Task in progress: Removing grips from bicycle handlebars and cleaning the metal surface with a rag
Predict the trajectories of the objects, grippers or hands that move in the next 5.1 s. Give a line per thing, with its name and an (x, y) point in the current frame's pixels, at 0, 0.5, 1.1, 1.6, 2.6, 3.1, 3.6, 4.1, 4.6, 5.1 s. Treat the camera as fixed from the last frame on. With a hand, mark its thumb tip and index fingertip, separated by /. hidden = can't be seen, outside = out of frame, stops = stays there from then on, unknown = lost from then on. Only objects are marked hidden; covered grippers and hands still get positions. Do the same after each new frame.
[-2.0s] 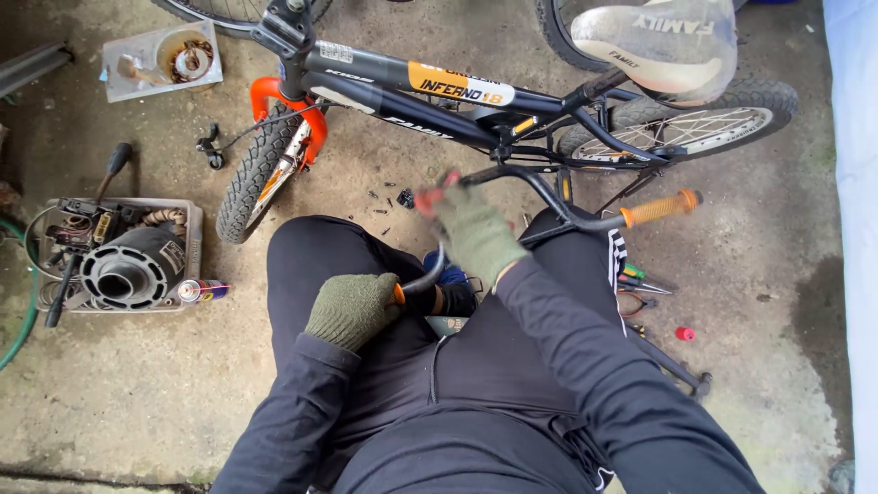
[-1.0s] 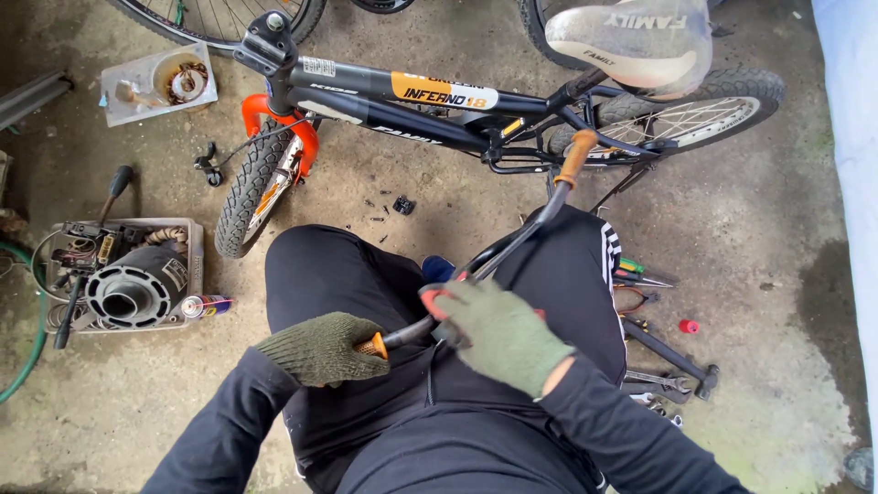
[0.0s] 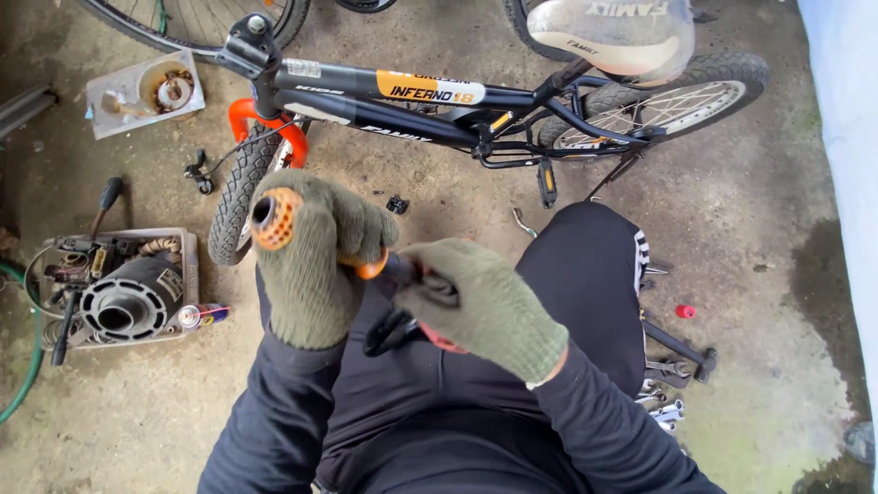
black handlebar with orange grips: (388, 309) (478, 269) (457, 242) (459, 234) (460, 222) (458, 224) (457, 215) (466, 220) (453, 215) (472, 210)
red rag: (436, 333) (511, 230) (469, 252) (463, 252) (467, 217) (473, 212) (452, 243) (472, 207) (455, 213) (458, 251)
left hand: (323, 210)/(322, 216) (484, 157)/(476, 171) (461, 142)/(466, 141) (494, 130)/(480, 132) (504, 119)/(490, 130) (492, 113)/(484, 126) (488, 106)/(480, 123) (514, 106)/(503, 126) (488, 104)/(481, 117) (508, 103)/(500, 140)
right hand: (400, 304)/(399, 255) (542, 219)/(520, 203) (476, 236)/(479, 200) (455, 218)/(466, 210) (459, 197)/(479, 159) (480, 186)/(499, 169) (457, 210)/(461, 195) (489, 185)/(501, 175) (471, 179)/(481, 173) (465, 220)/(466, 218)

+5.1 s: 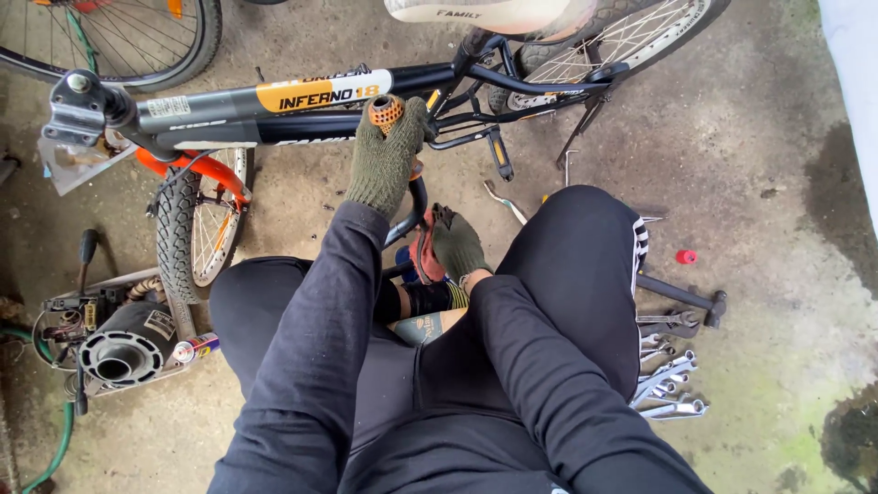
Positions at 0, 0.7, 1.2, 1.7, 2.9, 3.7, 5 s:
black handlebar with orange grips: (403, 229) (395, 234) (388, 234) (389, 248) (325, 303) (353, 312) (376, 276)
red rag: (427, 250) (429, 275) (408, 254) (410, 270) (379, 326) (403, 304) (410, 292)
left hand: (420, 104)/(423, 144) (422, 124)/(406, 132) (403, 115)/(401, 145) (410, 171)/(394, 160) (275, 277)/(271, 281) (270, 288)/(296, 304) (318, 268)/(332, 277)
right hand: (427, 217)/(432, 213) (417, 240)/(420, 230) (406, 221)/(420, 197) (383, 248)/(392, 240) (369, 327)/(362, 275) (419, 312)/(401, 287) (418, 272)/(413, 249)

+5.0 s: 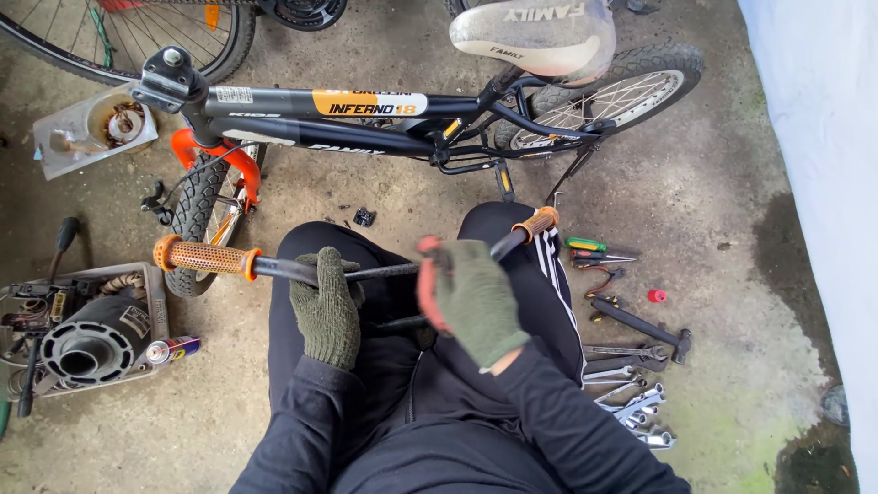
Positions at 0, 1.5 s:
black handlebar with orange grips: (391, 274) (412, 259)
red rag: (428, 285) (348, 277)
left hand: (340, 262)/(350, 272) (319, 261)/(338, 267)
right hand: (438, 267)/(433, 247) (362, 289)/(350, 258)

